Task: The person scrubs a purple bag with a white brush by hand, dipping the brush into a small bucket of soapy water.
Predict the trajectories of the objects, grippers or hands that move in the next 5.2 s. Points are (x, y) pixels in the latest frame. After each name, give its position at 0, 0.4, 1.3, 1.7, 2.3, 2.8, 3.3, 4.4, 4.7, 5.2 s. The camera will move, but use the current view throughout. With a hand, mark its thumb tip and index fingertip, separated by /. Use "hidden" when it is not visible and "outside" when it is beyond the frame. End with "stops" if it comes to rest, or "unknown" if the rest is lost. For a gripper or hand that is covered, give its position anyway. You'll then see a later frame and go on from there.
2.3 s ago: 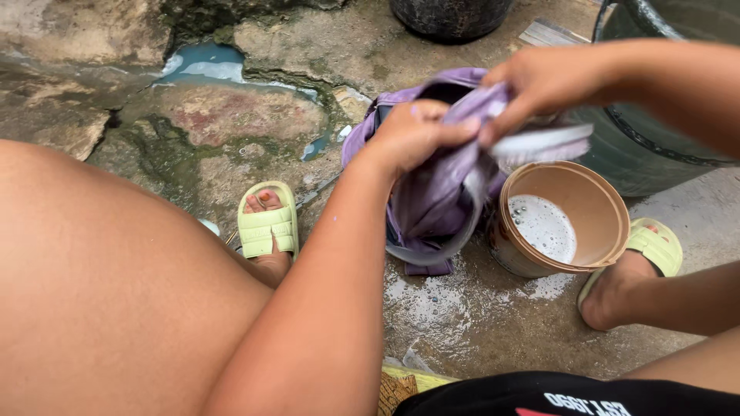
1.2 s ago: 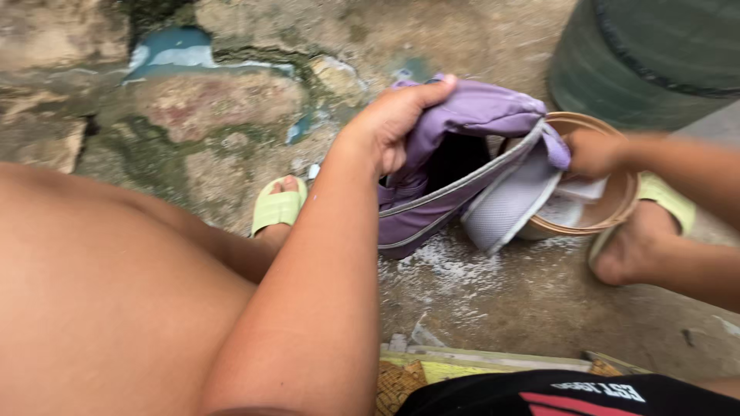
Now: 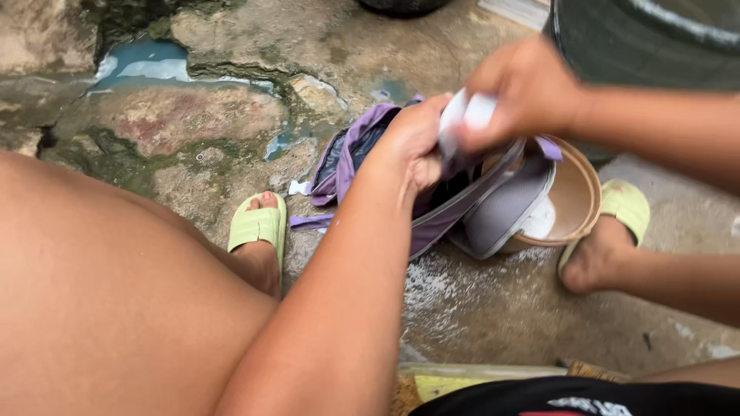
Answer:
purple backpack: (453, 191) (454, 183) (450, 187) (460, 180) (459, 181) (462, 175) (444, 187) (454, 174) (451, 188) (450, 192)
white scrub brush: (465, 119) (485, 99) (462, 119) (490, 74) (487, 75) (495, 54) (543, 204) (518, 74) (455, 100) (472, 101)
left hand: (459, 97)/(482, 106) (460, 96)/(482, 101) (445, 80)/(480, 91) (439, 71)/(487, 95) (415, 47)/(497, 87) (407, 56)/(488, 91) (472, 149)/(470, 146) (449, 86)/(475, 98) (457, 86)/(482, 97) (441, 91)/(470, 97)
right hand: (475, 139)/(501, 110) (478, 107)/(503, 85) (461, 123)/(485, 98) (465, 100)/(486, 70) (474, 73)/(516, 67) (474, 87)/(498, 56) (530, 190)/(527, 199) (515, 82)/(518, 74) (447, 129)/(489, 108) (454, 121)/(483, 102)

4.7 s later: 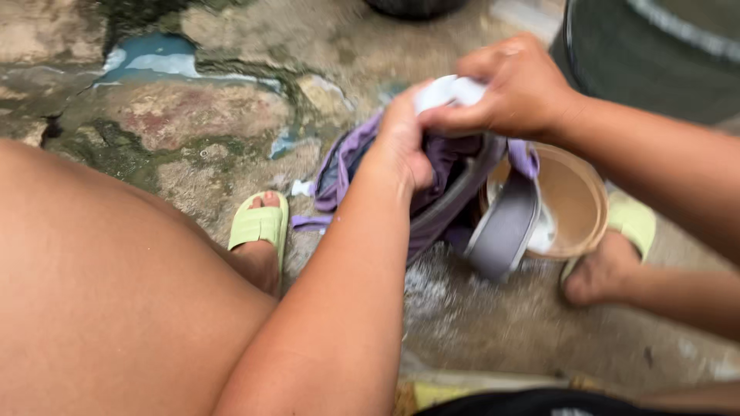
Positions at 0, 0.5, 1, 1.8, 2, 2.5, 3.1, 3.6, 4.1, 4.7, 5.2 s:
purple backpack: (449, 185) (448, 188) (441, 178) (433, 189) (448, 179) (441, 173) (432, 180) (438, 187) (444, 190) (435, 187) (437, 187)
white scrub brush: (449, 95) (466, 95) (488, 79) (527, 183) (540, 188) (534, 177) (543, 181) (493, 99) (490, 85) (489, 89) (494, 101)
left hand: (450, 80)/(477, 90) (435, 86)/(465, 91) (422, 72)/(460, 77) (453, 84)/(482, 110) (455, 36)/(525, 118) (487, 84)/(501, 99) (416, 39)/(494, 92) (384, 34)/(529, 70) (357, 50)/(509, 64) (360, 33)/(518, 62) (350, 36)/(510, 50)
right hand: (441, 125)/(484, 101) (448, 117)/(477, 96) (473, 102)/(509, 79) (494, 133)/(492, 148) (506, 128)/(487, 115) (512, 144)/(505, 129) (539, 144)/(532, 159) (492, 120)/(522, 95) (484, 112)/(516, 82) (504, 98)/(534, 69) (511, 104)/(537, 73)

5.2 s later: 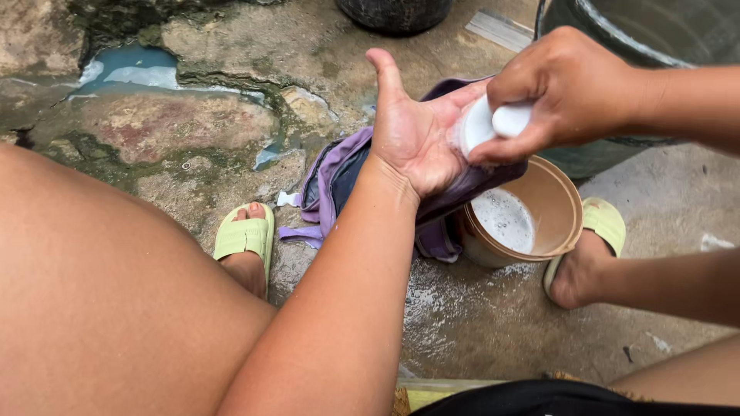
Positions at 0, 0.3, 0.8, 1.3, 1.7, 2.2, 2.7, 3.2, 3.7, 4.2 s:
purple backpack: (434, 203) (431, 203) (431, 205) (431, 196) (419, 197) (426, 211) (428, 212) (425, 208) (424, 207) (419, 214)
white scrub brush: (488, 125) (487, 113) (485, 119) (556, 207) (517, 173) (465, 131) (475, 119) (479, 103) (449, 129) (435, 137)
left hand: (358, 56)/(505, 80) (362, 53)/(511, 87) (352, 48)/(508, 78) (350, 41)/(463, 74) (432, 88)/(449, 111) (396, 67)/(494, 115) (380, 65)/(489, 108) (380, 52)/(485, 112) (362, 65)/(476, 101) (355, 72)/(472, 95)
right hand: (504, 128)/(527, 102) (503, 128)/(528, 98) (496, 128)/(528, 97) (494, 161)/(494, 177) (499, 122)/(486, 139) (484, 75)/(494, 103) (487, 67)/(501, 101) (468, 67)/(491, 96) (458, 94)/(474, 108) (462, 74)/(467, 89)

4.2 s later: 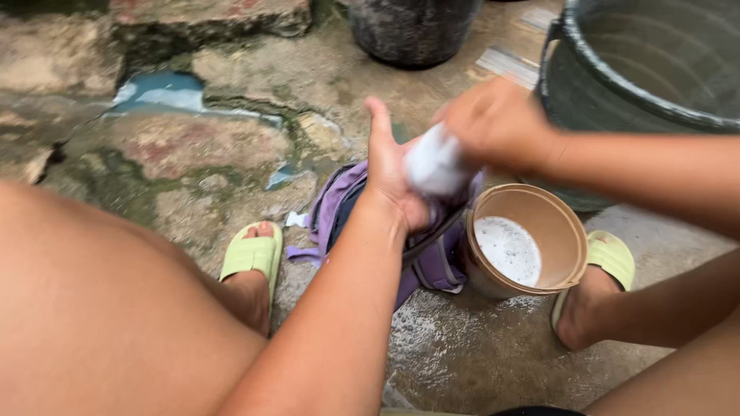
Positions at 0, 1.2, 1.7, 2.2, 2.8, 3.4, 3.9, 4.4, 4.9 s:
purple backpack: (422, 237) (412, 219) (407, 231) (407, 239) (408, 244) (405, 222) (391, 233) (395, 240) (405, 227)
white scrub brush: (439, 162) (510, 221) (406, 177) (429, 164) (408, 188) (487, 171) (451, 258) (474, 282) (514, 233)
left hand: (361, 102)/(474, 123) (374, 141)/(408, 151) (381, 145)/(414, 153) (386, 153)/(415, 160) (388, 159)/(417, 167) (364, 167)/(377, 177) (345, 227)/(343, 229) (384, 225)/(386, 251) (380, 178)/(395, 186)
right hand: (465, 103)/(470, 117) (509, 194)/(500, 203) (409, 182)/(425, 163) (417, 175)/(439, 160) (411, 198)/(433, 183) (464, 149)/(477, 159) (425, 227)/(428, 235) (442, 252)/(435, 253) (510, 235)/(513, 226)

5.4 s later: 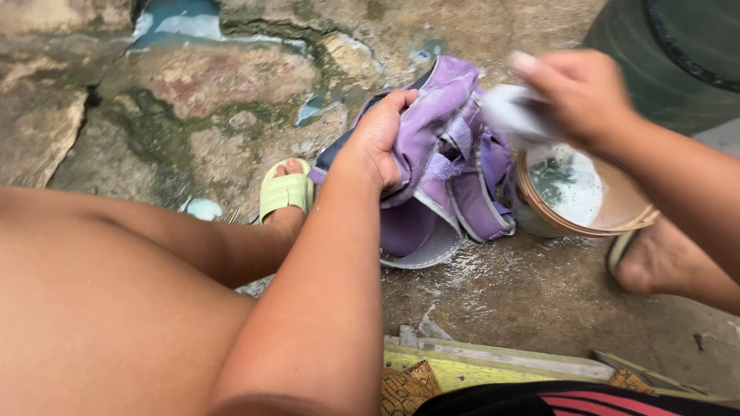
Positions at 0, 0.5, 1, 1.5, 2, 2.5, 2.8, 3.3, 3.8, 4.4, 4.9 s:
purple backpack: (437, 164) (448, 177) (443, 185) (448, 186) (447, 179) (449, 179) (449, 165) (441, 165) (443, 143) (436, 121) (442, 98)
white scrub brush: (515, 113) (475, 90) (437, 117) (419, 131) (466, 93) (453, 114) (540, 133) (557, 155) (581, 129) outside outside
left hand: (420, 91)/(438, 101) (447, 90)/(467, 93) (445, 95)/(463, 96) (445, 88)/(462, 90) (442, 88)/(464, 88) (446, 78)/(470, 84) (431, 64)/(457, 80) (410, 94)/(436, 93) (404, 80)/(409, 39) (410, 122)/(381, 125) (394, 57)/(408, 60)
right hand: (524, 68)/(531, 103) (452, 73)/(451, 69) (443, 95)/(454, 88) (440, 104)/(455, 99) (452, 70)/(457, 70) (459, 97)/(475, 96) (533, 76)/(513, 85) (530, 100)/(483, 116) (572, 54)/(483, 89) outside outside

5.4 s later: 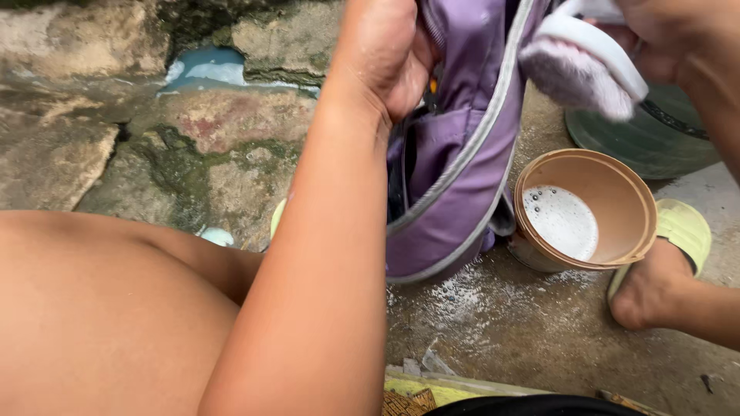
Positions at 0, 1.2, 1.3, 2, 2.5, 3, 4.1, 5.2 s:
purple backpack: (453, 144) (452, 205) (453, 208) (445, 221) (445, 224) (444, 208) (452, 214) (451, 214)
white scrub brush: (582, 64) (564, 182) (546, 128) (476, 147) (468, 176) (583, 178) (521, 142) (493, 164)
left hand: outside (447, 109)/(475, 113) (450, 113)/(480, 117) (469, 132)/(491, 138) (467, 134)/(486, 143) (442, 106)/(454, 115) (485, 126)/(509, 126) (457, 92)/(529, 117)
right hand: outside/(561, 18) (547, 171)/(555, 173) (532, 157)/(548, 146) (485, 163)/(500, 140) (477, 173)/(495, 148) (580, 149)/(578, 161) (557, 102)/(547, 114) (519, 132)/(522, 121)

